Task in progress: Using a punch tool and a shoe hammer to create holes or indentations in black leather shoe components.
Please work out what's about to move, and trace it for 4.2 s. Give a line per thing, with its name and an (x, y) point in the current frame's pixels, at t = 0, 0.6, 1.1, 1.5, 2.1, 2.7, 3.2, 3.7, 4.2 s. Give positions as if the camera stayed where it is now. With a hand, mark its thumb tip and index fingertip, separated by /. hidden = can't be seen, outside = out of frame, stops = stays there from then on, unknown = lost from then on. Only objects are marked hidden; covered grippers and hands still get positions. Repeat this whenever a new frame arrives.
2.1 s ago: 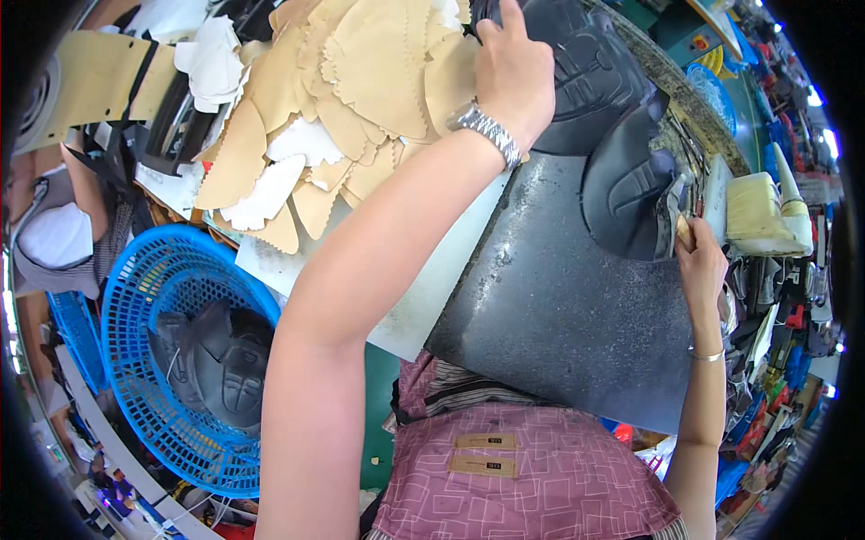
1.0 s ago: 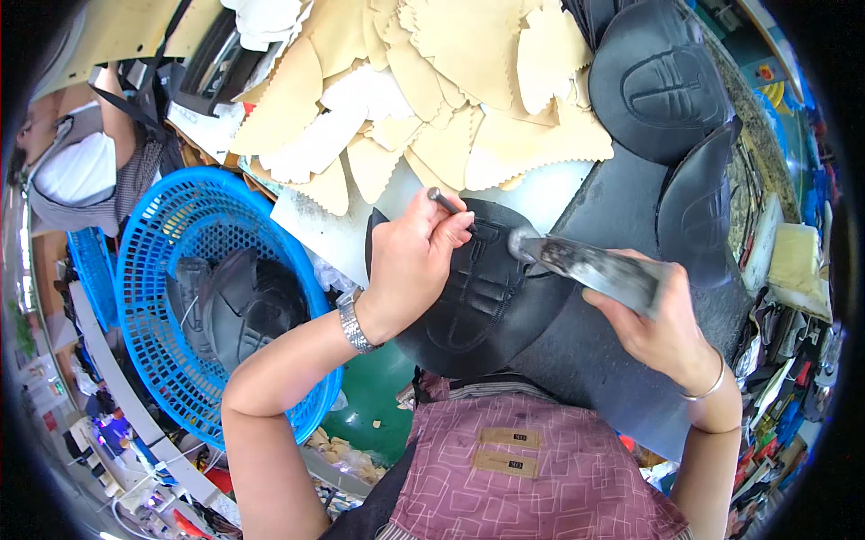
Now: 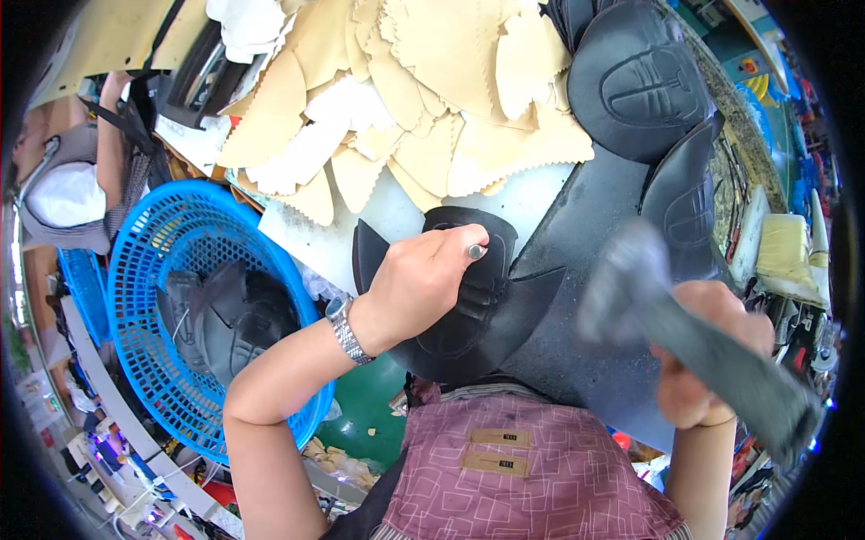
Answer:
shoe hammer with wooden handle: (696, 344) (517, 302) (714, 252) (698, 248) (697, 243) (589, 91) (575, 72) (542, 282) (539, 291)
thin metal punch: (476, 251) (437, 152) (617, 86) (684, 73) (458, 60) (383, 156) (398, 324) (371, 292) (409, 275)
stack of black leather uppers: (639, 84) (639, 84) (654, 89) (664, 97) (524, 74) (470, 103) (461, 109) (478, 126) (478, 126)
black leather shoe upper: (466, 304) (451, 301) (683, 209) stops
black leather shoe upper: hidden hidden hidden hidden hidden (438, 153) (458, 334) (451, 326) (451, 326)
black leather shoe upper: hidden hidden hidden hidden hidden hidden (451, 115) (464, 137) (464, 137)
left hand: (473, 245)/(475, 234) (471, 161)/(465, 154) (655, 78)/(637, 61) (691, 79)/(679, 66) (490, 80)/(482, 79) (378, 147)/(375, 154) (385, 311)/(395, 309) (388, 302)/(394, 291) (422, 281)/(419, 274)
right hand: (637, 384)/(660, 356) (545, 313)/(553, 274) (707, 274)/(716, 260) (697, 265)/(710, 250) (695, 264)/(710, 250) (581, 145)/(605, 140) (571, 121)/(599, 122) (556, 314)/(551, 292) (564, 329)/(562, 302)

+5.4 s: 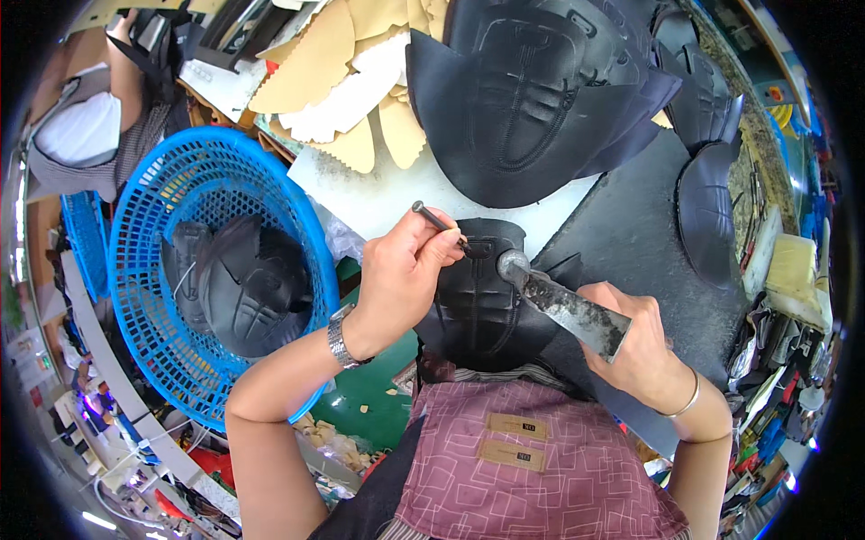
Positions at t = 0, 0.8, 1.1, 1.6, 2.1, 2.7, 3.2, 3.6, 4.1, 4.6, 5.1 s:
shoe hammer with wooden handle: (565, 305) (509, 309) (748, 226) (589, 254) (583, 259) (599, 249) (596, 256) (590, 276) (716, 242) (609, 268) (612, 270)
thin metal punch: (439, 224) (460, 188) (489, 216) (475, 201) (462, 187) (471, 180) (472, 169) (482, 180) (487, 193) (493, 206) (483, 190)
black leather shoe upper: (480, 297) (468, 300) (692, 193) (703, 184) (703, 184) (703, 184) (703, 184) (703, 184) (703, 184) hidden hidden
black leather shoe upper: (522, 105) (522, 105) (518, 103) (496, 277) (500, 274) (500, 274) (500, 274) (550, 260) (645, 222) (713, 191) (713, 191)
black leather shoe upper: hidden hidden hidden (551, 81) (551, 81) (551, 81) (551, 81) (542, 80) (532, 277) stops
left hand: (450, 230)/(449, 227) (458, 194)/(450, 187) (452, 209)/(458, 201) (457, 382)/(457, 378) (474, 195)/(471, 192) (483, 190)/(479, 184) (493, 185)/(484, 179) (460, 170)/(461, 160) (482, 374)/(490, 368) (502, 219)/(501, 213) (498, 198)/(494, 196)
right hand: (591, 326)/(584, 302) (558, 316)/(556, 298) (723, 249)/(732, 245) (605, 283)/(607, 260) (585, 280)/(590, 265) (596, 276)/(598, 262) (600, 279)/(608, 254) (628, 274)/(647, 264) (697, 248)/(710, 226) (613, 297)/(617, 272) (605, 302)/(607, 281)

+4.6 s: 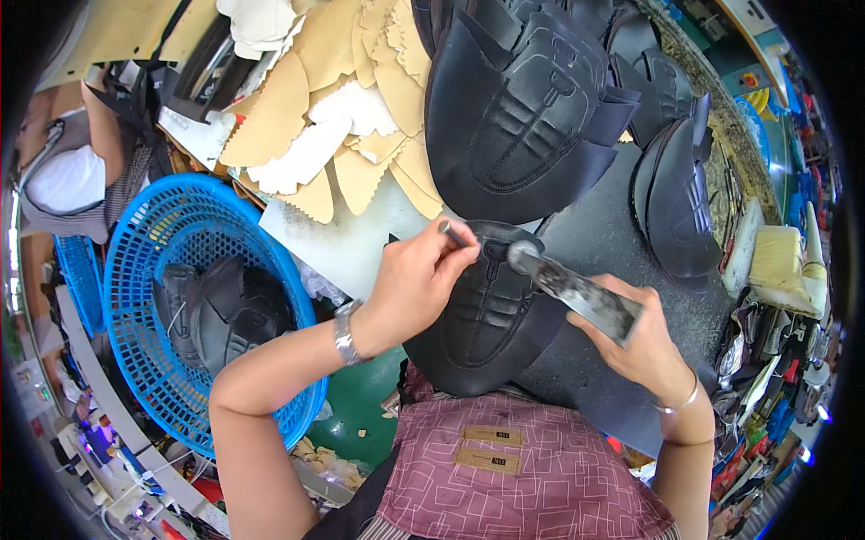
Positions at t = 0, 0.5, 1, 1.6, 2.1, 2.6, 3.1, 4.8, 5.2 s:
shoe hammer with wooden handle: (576, 290) (578, 292) (589, 324) (577, 302) (584, 341) (606, 344) (514, 331) (607, 313) (634, 382)
thin metal punch: (457, 238) (447, 223) (445, 225) (442, 228) (457, 236) (471, 244) (486, 227) (464, 236) (486, 248)
black leather shoe upper: (484, 308) (484, 308) (484, 308) (484, 308) (484, 308) (484, 308) (465, 315) (680, 193) (680, 193)
black leather shoe upper: (520, 124) (520, 124) (520, 124) (520, 124) (520, 124) (520, 124) (538, 125) (483, 318) (483, 318)
left hand: (467, 250)/(466, 244) (461, 230)/(459, 228) (476, 259)/(480, 249) (457, 234)/(454, 233) (474, 257)/(473, 248) (485, 256)/(483, 247) (459, 208)/(454, 205) (474, 255)/(472, 246) (496, 258)/(490, 251)
right hand: (581, 318)/(583, 294) (573, 324)/(573, 304) (598, 337)/(595, 320) (574, 318)/(578, 307) (586, 364)/(596, 338) (606, 367)/(606, 351) (554, 338)/(562, 314) (590, 334)/(592, 315) (631, 389)/(628, 369)

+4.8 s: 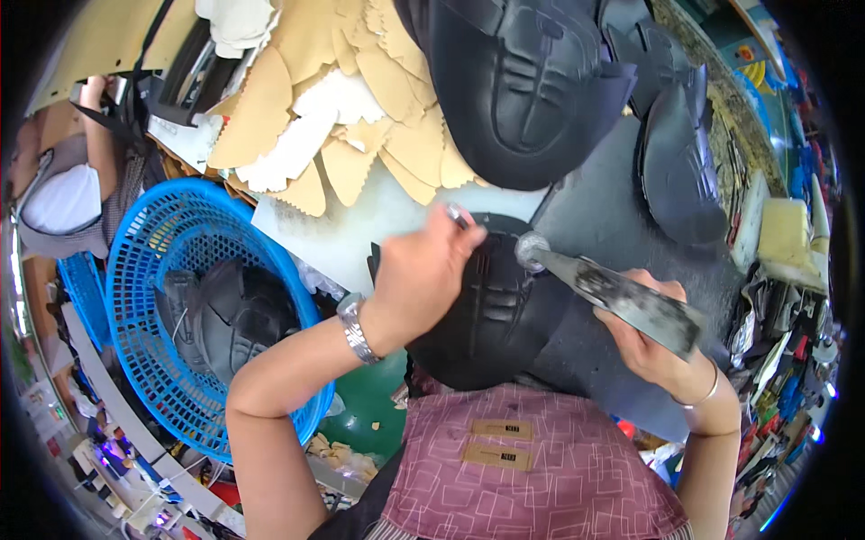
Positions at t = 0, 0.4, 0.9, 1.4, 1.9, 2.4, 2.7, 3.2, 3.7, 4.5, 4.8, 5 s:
shoe hammer with wooden handle: (615, 293) (647, 368) (534, 321) (732, 210) (584, 273) (670, 381) (605, 282) (631, 301) (676, 275) (573, 269) (591, 266) (669, 332)
thin metal punch: (459, 220) (484, 231) (514, 190) (481, 199) (449, 207) (482, 227) (468, 196) hidden hidden (423, 216) (449, 201) (460, 228)
black leather shoe upper: (487, 304) (487, 304) (481, 308) (688, 165) (691, 169) (691, 169) (691, 169) (691, 169) (691, 169) hidden hidden hidden
black leather shoe upper: (527, 89) (527, 89) (535, 78) (502, 258) (494, 292) (494, 292) (494, 292) (494, 292) (604, 250) (689, 165) stops
black leather shoe upper: hidden hidden hidden (545, 74) (545, 74) (545, 74) (545, 74) (545, 74) (540, 78) (482, 293) stops
left hand: (472, 239)/(468, 229) (495, 241)/(488, 234) (480, 176)/(489, 165) (470, 370)/(469, 367) (468, 224)/(466, 217) (484, 230)/(479, 225) (484, 208)/(478, 203) (504, 238)/(504, 222) (496, 169)/(498, 164) (449, 228)/(448, 221) (462, 215)/(457, 210) (467, 235)/(461, 225)
right hand: (598, 316)/(599, 296) (644, 376)/(640, 354) (580, 317)/(582, 298) (715, 227)/(725, 211) (580, 295)/(589, 273) (622, 335)/(626, 318) (608, 311)/(605, 289) (607, 313)/(617, 290) (673, 273)/(683, 263) (569, 302)/(572, 281) (585, 294)/(589, 274) (620, 338)/(623, 321)

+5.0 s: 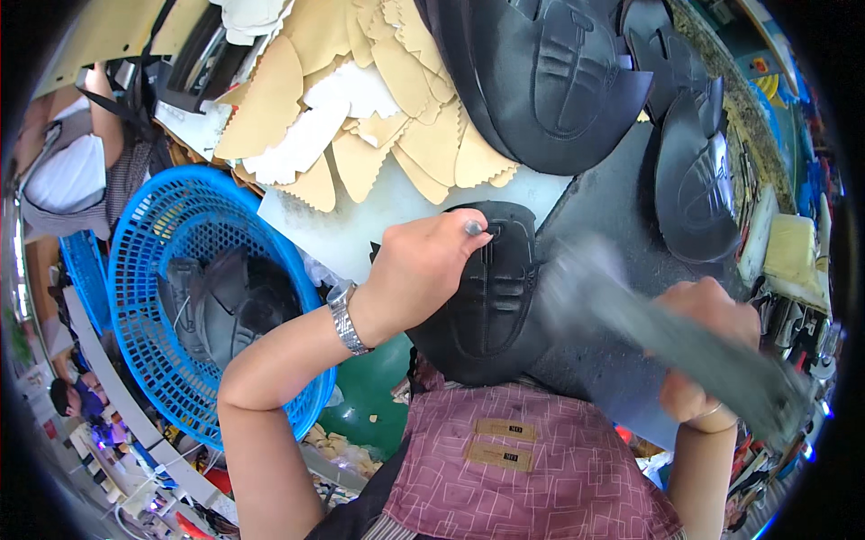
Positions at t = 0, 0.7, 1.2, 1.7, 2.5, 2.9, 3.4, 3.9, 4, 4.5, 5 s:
shoe hammer with wooden handle: (676, 340) (627, 336) (611, 325) (710, 257) (606, 270) (597, 286) (626, 281) (700, 268) (743, 201) (687, 197) (577, 287)
thin metal punch: (474, 228) (505, 200) (526, 181) (505, 189) (470, 202) (465, 191) (513, 221) (535, 194) (534, 208) (527, 286) (512, 368)
black leather shoe upper: (487, 294) (487, 294) (547, 285) (709, 174) (709, 174) (709, 174) (709, 174) (709, 174) hidden hidden hidden
black leather shoe upper: (558, 78) (558, 78) (558, 76) (490, 277) (503, 286) (503, 286) (503, 286) (612, 250) (687, 180) (702, 175) (702, 175)
black leather shoe upper: hidden hidden hidden (553, 71) (553, 71) (553, 71) (553, 71) (543, 70) (543, 65) (547, 67) (471, 275)
left hand: (480, 235)/(475, 225) (505, 233)/(498, 219) (504, 168)/(510, 156) (450, 383)/(456, 375) (479, 216)/(473, 209) (484, 205)/(478, 198) (508, 226)/(503, 213) (505, 179)/(515, 171) (532, 183)/(538, 176) (527, 197)/(539, 190) (473, 359)/(478, 346)
right hand: (628, 344)/(632, 327) (612, 344)/(623, 316) (637, 305)/(647, 297) (686, 268)/(699, 242) (602, 312)/(610, 290) (606, 311)/(605, 286) (606, 315)/(619, 288) (689, 264)/(699, 260) (724, 226)/(734, 223) (683, 215)/(691, 188) (604, 308)/(589, 274)

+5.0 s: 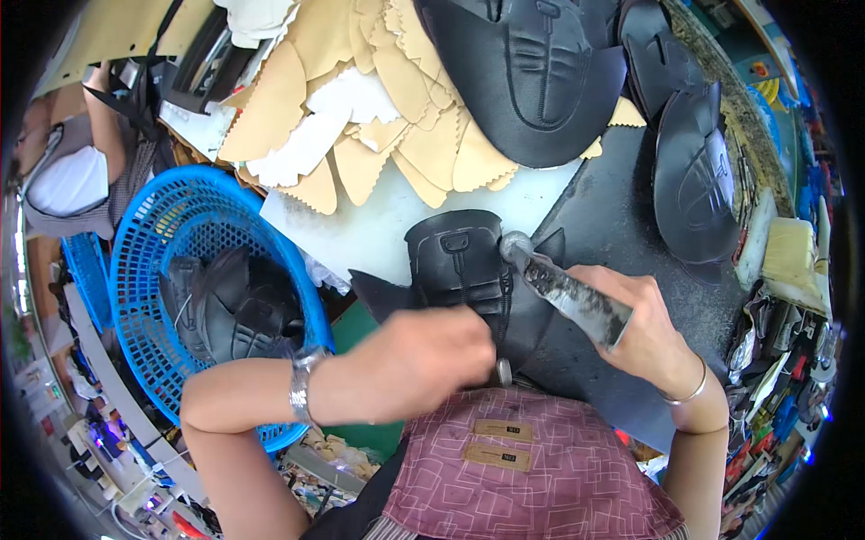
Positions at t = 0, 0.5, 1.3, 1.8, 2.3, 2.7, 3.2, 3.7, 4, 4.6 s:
shoe hammer with wooden handle: (568, 292) (571, 274) (584, 297) (494, 292) (727, 192) (708, 229) (609, 271) (572, 288) (650, 391) (646, 339)
thin metal punch: (503, 373) (423, 224) (448, 220) (518, 159) (539, 183) (552, 199) (501, 203) (449, 208) (468, 237) (484, 221)
black leather shoe upper: (462, 281) (471, 302) (471, 302) (450, 310) (691, 161) (687, 167) stops
black leather shoe upper: (538, 70) (538, 70) (538, 70) (538, 70) (543, 71) (533, 69) (481, 290) (479, 300) stops
left hand: (464, 364)/(468, 351) (437, 234)/(434, 227) (454, 233)/(447, 225) (491, 157)/(493, 145) (520, 182)/(527, 178) (526, 181)/(533, 176) (460, 389)/(465, 382) (464, 218)/(459, 216) (478, 234)/(471, 225) (488, 236)/(481, 227)
right hand: (596, 312)/(579, 278) (589, 298)/(580, 273) (589, 321)/(583, 301) (541, 303)/(544, 286) (723, 211)/(735, 204) (699, 233)/(711, 222) (597, 306)/(608, 276) (582, 312)/(573, 283) (606, 363)/(609, 334) (609, 342)/(614, 321)

